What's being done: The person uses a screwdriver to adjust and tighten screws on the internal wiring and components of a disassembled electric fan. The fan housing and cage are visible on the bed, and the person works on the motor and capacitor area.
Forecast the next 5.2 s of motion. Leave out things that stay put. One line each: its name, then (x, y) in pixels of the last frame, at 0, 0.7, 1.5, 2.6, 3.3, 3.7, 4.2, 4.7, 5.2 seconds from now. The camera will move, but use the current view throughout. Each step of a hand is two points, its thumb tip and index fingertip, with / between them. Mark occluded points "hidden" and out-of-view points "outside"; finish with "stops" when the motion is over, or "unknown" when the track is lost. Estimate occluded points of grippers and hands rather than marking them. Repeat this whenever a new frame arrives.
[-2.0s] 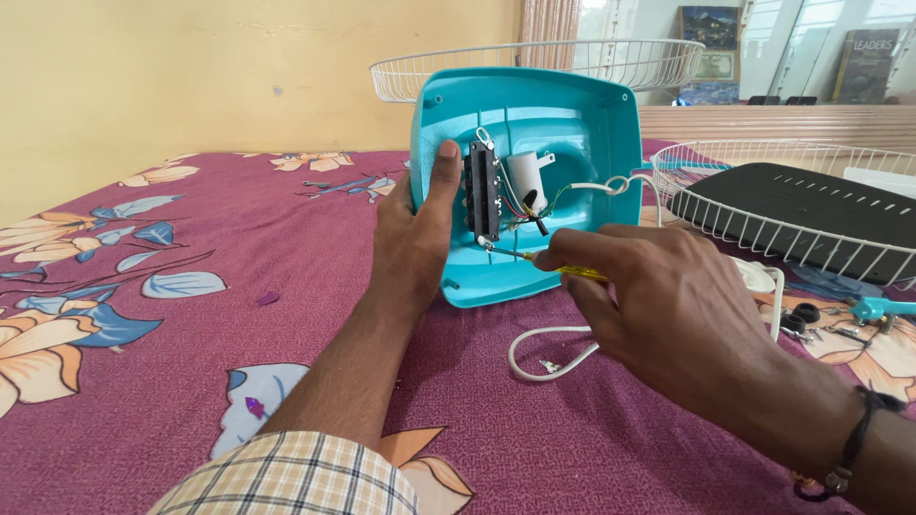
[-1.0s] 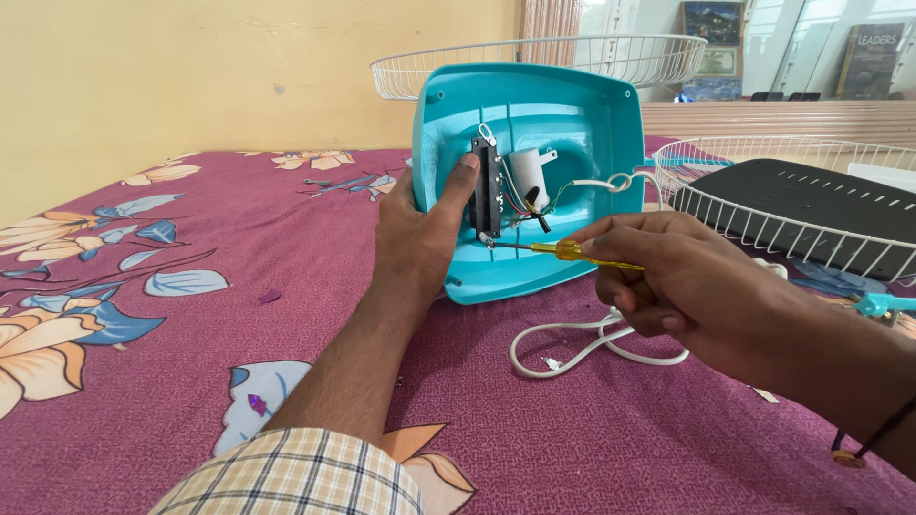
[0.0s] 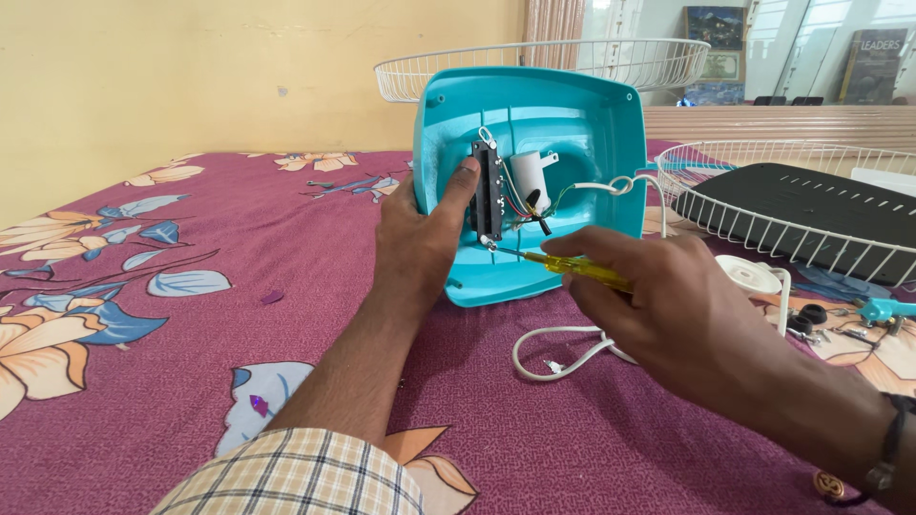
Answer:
yellow-handled screwdriver: (563, 265) (573, 252) (570, 259) (578, 243) (570, 256) (567, 256) (566, 257) (552, 259) (573, 248)
left hand: (472, 166)/(473, 184) (463, 155)/(459, 179) (423, 138)/(451, 180) (422, 141)/(451, 166) (425, 141)/(448, 162) (425, 140)/(455, 167) (421, 141)/(456, 169) (418, 138)/(460, 171) (421, 139)/(461, 177)
right hand: (569, 279)/(553, 259) (594, 245)/(577, 267) (593, 247)/(600, 274) (590, 237)/(576, 251) (583, 241)/(578, 273) (577, 247)/(571, 271) (574, 251)/(562, 266) (574, 269)/(550, 263) (592, 240)/(577, 254)

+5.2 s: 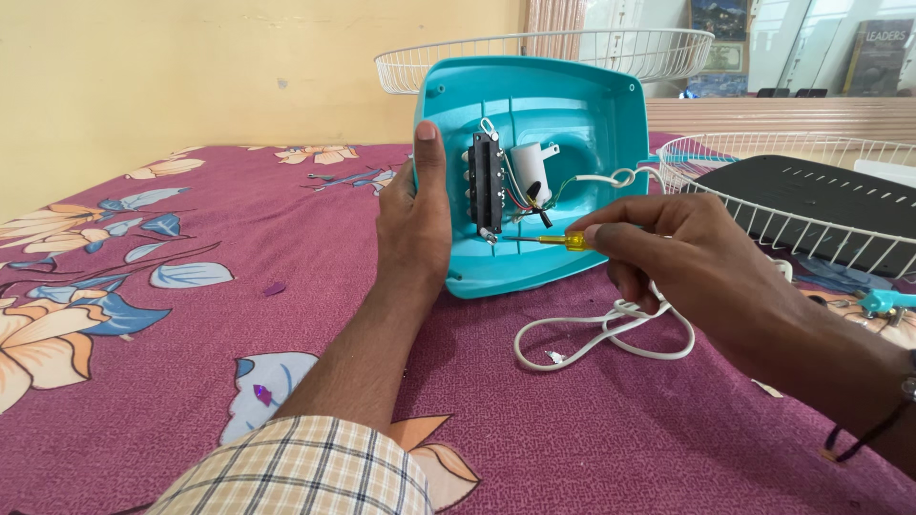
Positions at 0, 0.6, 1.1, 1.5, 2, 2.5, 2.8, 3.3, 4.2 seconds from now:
yellow-handled screwdriver: (574, 240) (572, 246) (566, 254) (549, 252) (582, 244) (574, 248) (574, 250) (569, 249) (601, 212)
left hand: (422, 131)/(462, 170) (430, 128)/(467, 172) (429, 136)/(461, 169) (427, 136)/(460, 166) (411, 133)/(434, 161) (408, 131)/(454, 193) (408, 134)/(456, 189) (411, 134)/(428, 216) (471, 155)/(464, 174)
right hand: (593, 233)/(578, 246) (588, 235)/(574, 256) (571, 265)/(549, 246) (575, 277)/(548, 265) (600, 227)/(589, 260) (594, 235)/(576, 260) (594, 234)/(578, 259) (571, 252)/(570, 245) (621, 236)/(598, 214)

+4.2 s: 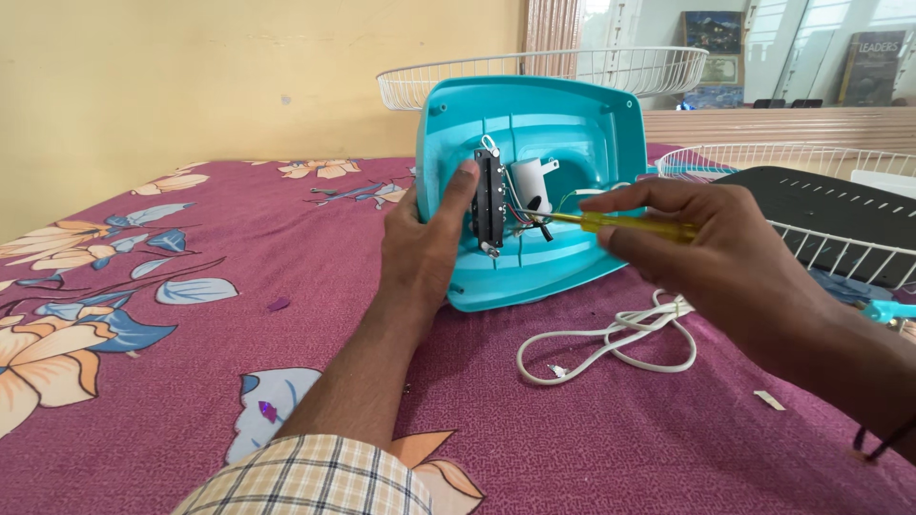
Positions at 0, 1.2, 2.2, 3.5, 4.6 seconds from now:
yellow-handled screwdriver: (601, 223) (571, 259) (585, 254) (564, 267) (568, 259)
left hand: (472, 168)/(464, 186) (385, 146)/(443, 192) (400, 143)/(444, 207) (399, 151)/(450, 201) (403, 145)/(444, 210)
right hand: (621, 247)/(599, 225) (583, 244)/(582, 279) (581, 266)/(549, 245) (577, 281)/(557, 272) (581, 260)/(574, 263)

